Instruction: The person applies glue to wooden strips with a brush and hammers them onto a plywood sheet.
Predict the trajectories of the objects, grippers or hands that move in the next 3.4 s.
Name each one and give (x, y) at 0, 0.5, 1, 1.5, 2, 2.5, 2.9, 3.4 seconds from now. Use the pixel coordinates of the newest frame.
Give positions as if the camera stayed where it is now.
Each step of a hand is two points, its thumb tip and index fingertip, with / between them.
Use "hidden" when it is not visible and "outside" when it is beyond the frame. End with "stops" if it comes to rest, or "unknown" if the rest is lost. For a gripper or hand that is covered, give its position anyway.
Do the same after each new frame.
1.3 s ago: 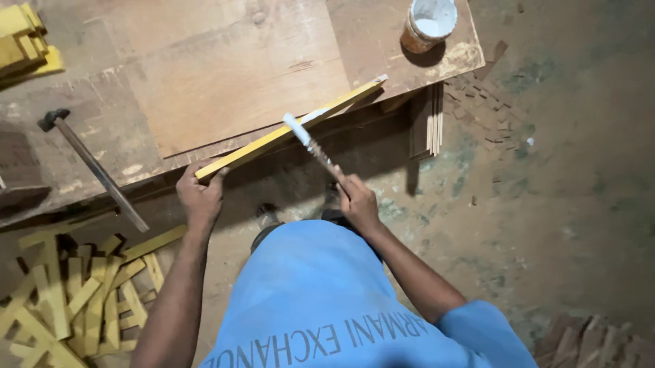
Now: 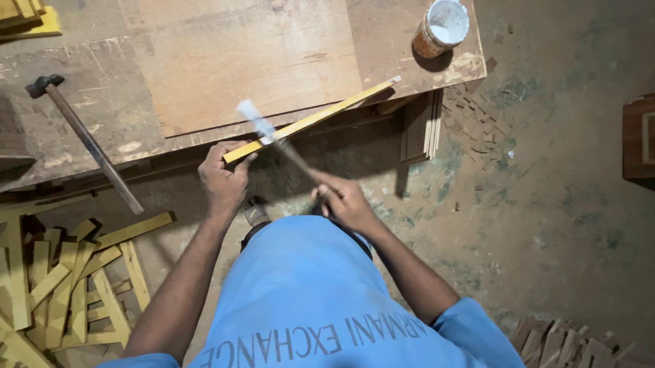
yellow wooden strip: (311, 120) (315, 124) (312, 118) (328, 120) (316, 122) (304, 126) (299, 128) (306, 129)
wooden glue brush with white tip: (286, 149) (384, 95) (380, 105) (330, 135) (294, 178) (338, 151) (288, 202) (267, 189)
left hand: (251, 153)/(243, 145) (245, 160)/(249, 149) (260, 154)/(254, 145) (273, 161)/(270, 148) (261, 162)/(258, 146) (260, 163)/(251, 149) (252, 164)/(248, 151) (255, 169)/(255, 154)
right hand: (328, 182)/(319, 168) (414, 101)/(406, 100) (372, 129)/(371, 122) (331, 175)/(331, 158) (315, 216)/(312, 193) (337, 196)/(345, 173) (308, 237)/(306, 217) (303, 230)/(295, 208)

